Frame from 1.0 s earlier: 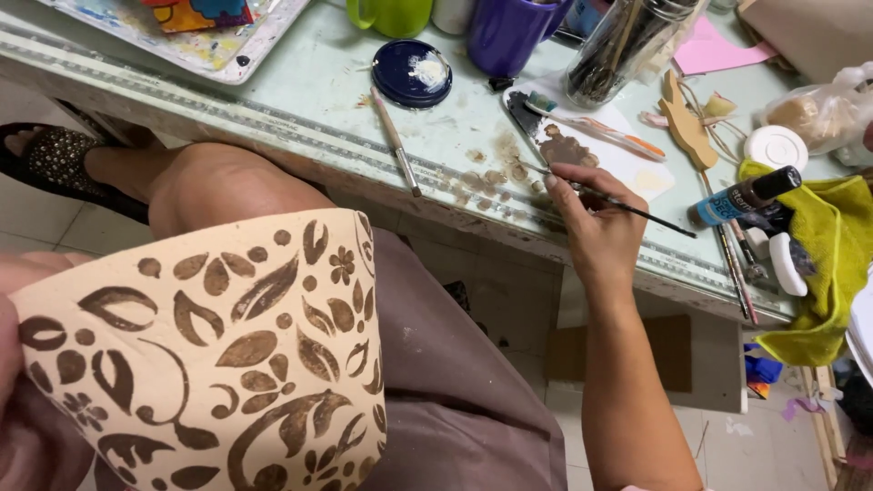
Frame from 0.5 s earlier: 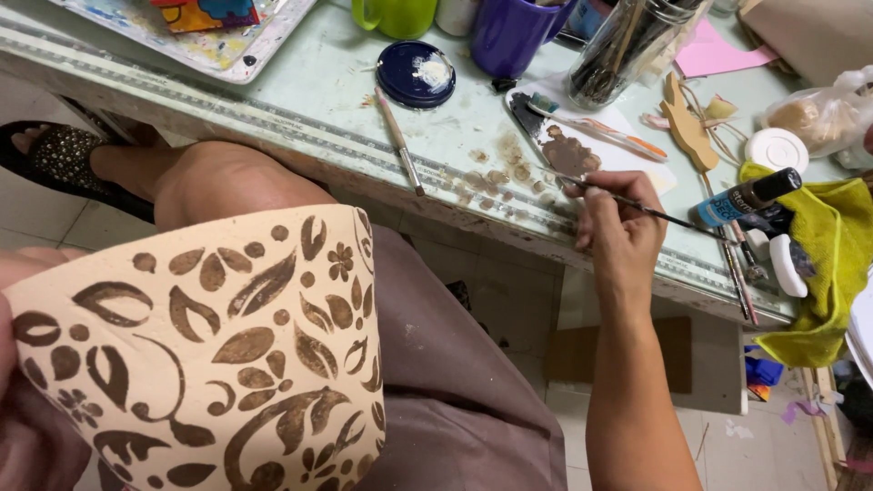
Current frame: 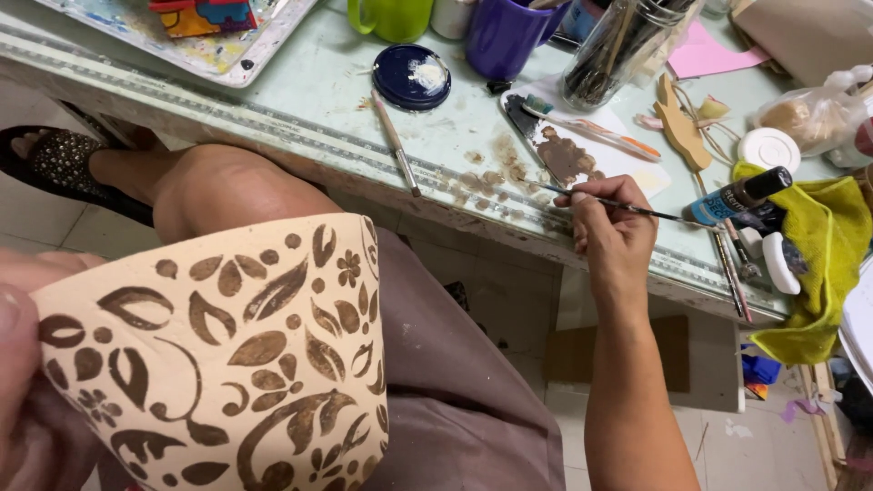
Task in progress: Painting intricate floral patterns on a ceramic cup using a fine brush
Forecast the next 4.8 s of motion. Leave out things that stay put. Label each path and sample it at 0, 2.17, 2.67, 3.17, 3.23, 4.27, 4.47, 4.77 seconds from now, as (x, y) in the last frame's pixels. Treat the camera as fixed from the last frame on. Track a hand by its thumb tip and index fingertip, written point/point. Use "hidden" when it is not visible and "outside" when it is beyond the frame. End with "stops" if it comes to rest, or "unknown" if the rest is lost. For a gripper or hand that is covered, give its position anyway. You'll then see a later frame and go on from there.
beige ceramic cup with brown floral pattern: (243, 363) hidden (302, 361) (210, 449) (216, 440) (232, 375) (241, 374) (229, 360)
fine black paintbrush with white paint marks: (645, 211) (705, 217) (691, 205) hidden hidden (462, 482) (470, 483) (481, 455)
right hand: (583, 195)/(583, 196) (644, 204)/(641, 207) (639, 200)/(646, 197) unknown

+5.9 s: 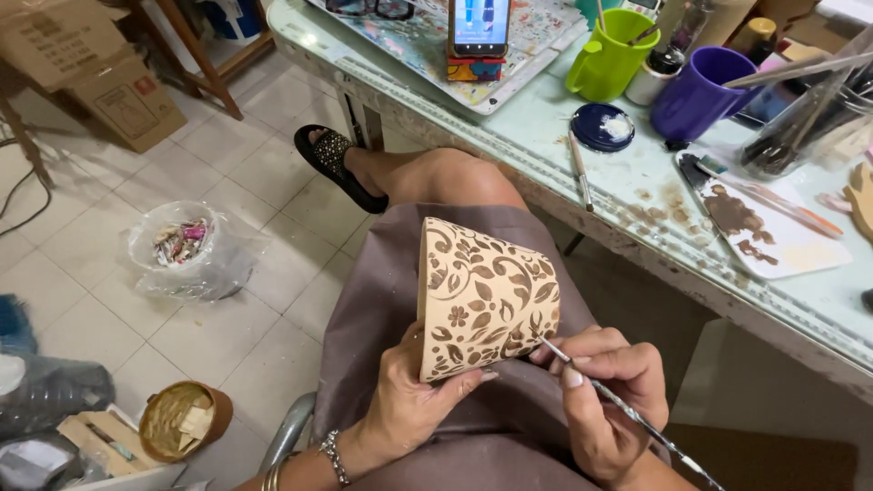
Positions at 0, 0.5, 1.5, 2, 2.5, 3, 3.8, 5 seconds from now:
fine black paintbrush with white paint marks: (630, 412) (626, 414) (617, 409) (614, 411) (609, 410) (606, 412) stops
right hand: (574, 373)/(584, 374) (564, 367)/(573, 366) (556, 367)/(565, 366) (551, 370)/(559, 368) (546, 374)/(556, 370) (545, 376)/(553, 372) (540, 377)/(546, 376) (536, 377)/(545, 386)

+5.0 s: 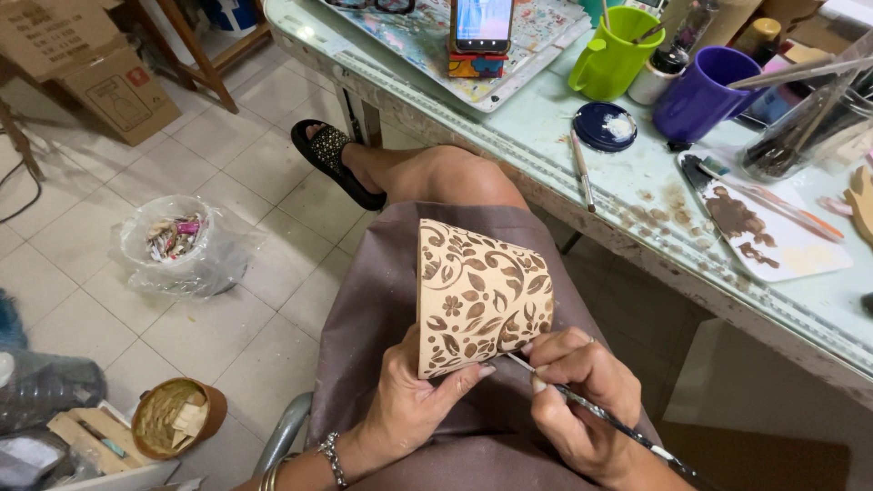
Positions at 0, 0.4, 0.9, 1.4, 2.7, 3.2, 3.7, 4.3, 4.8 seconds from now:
fine black paintbrush with white paint marks: (607, 417) (629, 412) (628, 411) (633, 414) (625, 416) (614, 419) (610, 419) (674, 402) (687, 387)
left hand: (484, 370)/(479, 345) (485, 369)/(481, 350) (484, 368)/(483, 350) (487, 369)/(482, 347) (483, 368)/(483, 351) (485, 370)/(481, 349) (483, 368)/(481, 347) (480, 365)/(475, 341) (452, 356)/(439, 305)
right hand: (540, 379)/(550, 387) (559, 363)/(567, 364) (553, 364)/(563, 361) (553, 366)/(560, 365) (543, 372)/(549, 370) (537, 372)/(546, 381) (536, 373)/(542, 382) (621, 371)/(635, 367) (642, 345)/(653, 335)

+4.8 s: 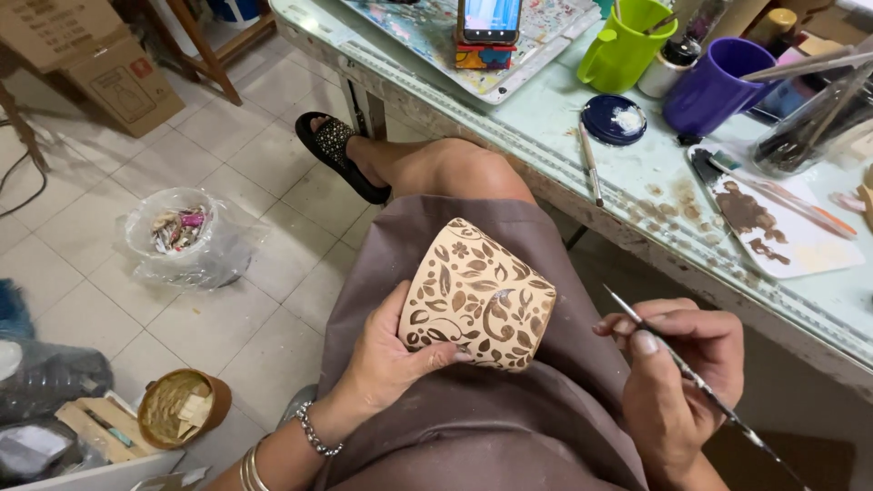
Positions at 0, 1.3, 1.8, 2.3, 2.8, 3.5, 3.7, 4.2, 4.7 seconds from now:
beige ceramic cup with brown floral pattern: (477, 297) (482, 308) (473, 314) (471, 316) (469, 315) (468, 315) (469, 314) (477, 312) (493, 308)
fine black paintbrush with white paint marks: (698, 382) (624, 363) (615, 413) (602, 412) (599, 406) (602, 412) (600, 409) (605, 416) (640, 417)
left hand: (458, 349)/(445, 298) (420, 316)/(450, 308) (427, 324)/(424, 346) (435, 330)/(432, 348) (434, 330)/(430, 351) (433, 330)/(429, 350) (433, 330)/(426, 351) (435, 331)/(430, 351) (434, 340)/(451, 321)
right hand: (652, 339)/(664, 329) (575, 326)/(586, 272) (538, 392)/(531, 388) (519, 389)/(533, 386) (518, 383)/(531, 379) (519, 389)/(532, 386) (515, 387)/(529, 384) (530, 394)/(542, 392) (603, 399)/(613, 390)

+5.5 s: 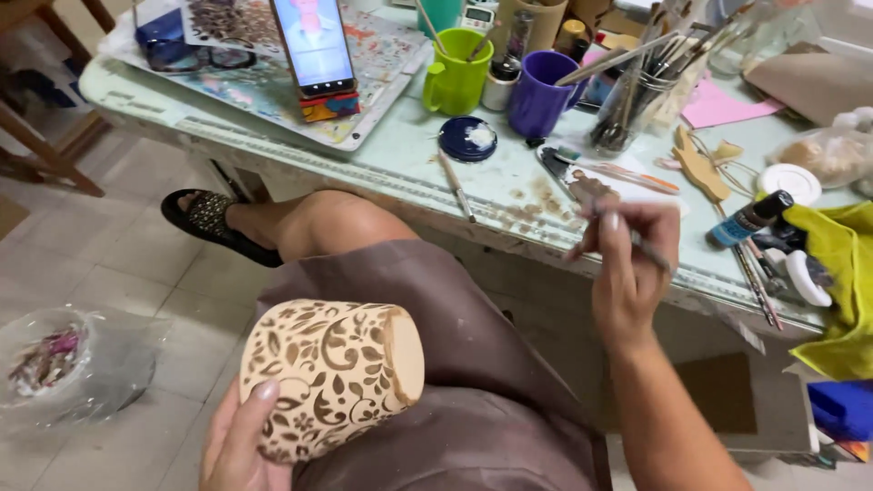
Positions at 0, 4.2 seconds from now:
beige ceramic cup with brown floral pattern: (331, 375) (342, 359)
left hand: (287, 368)/(304, 327) (314, 415)/(316, 397)
right hand: (597, 220)/(591, 213) (662, 269)/(653, 254)

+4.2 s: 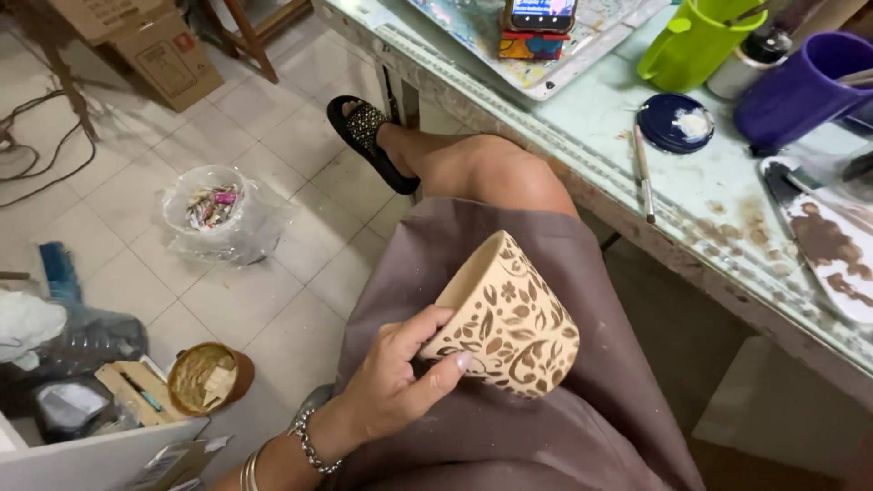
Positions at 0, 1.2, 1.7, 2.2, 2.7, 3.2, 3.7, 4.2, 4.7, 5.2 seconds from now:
beige ceramic cup with brown floral pattern: (506, 318) (517, 352) stops
fine black paintbrush with white paint marks: hidden (677, 463) (659, 462) (654, 459) (658, 458) (663, 457) (666, 459) (685, 452) stops
left hand: (466, 361)/(466, 342) (483, 352)/(499, 323) (491, 353)/(503, 320) stops
right hand: outside/(869, 342) (594, 412)/(617, 417) (574, 403)/(606, 415) (569, 406)/(595, 408) (573, 400)/(601, 407) (581, 399)/(601, 403) (586, 399)/(608, 407) (599, 387)/(620, 398) (597, 403)/(615, 410) (600, 395)/(618, 401)

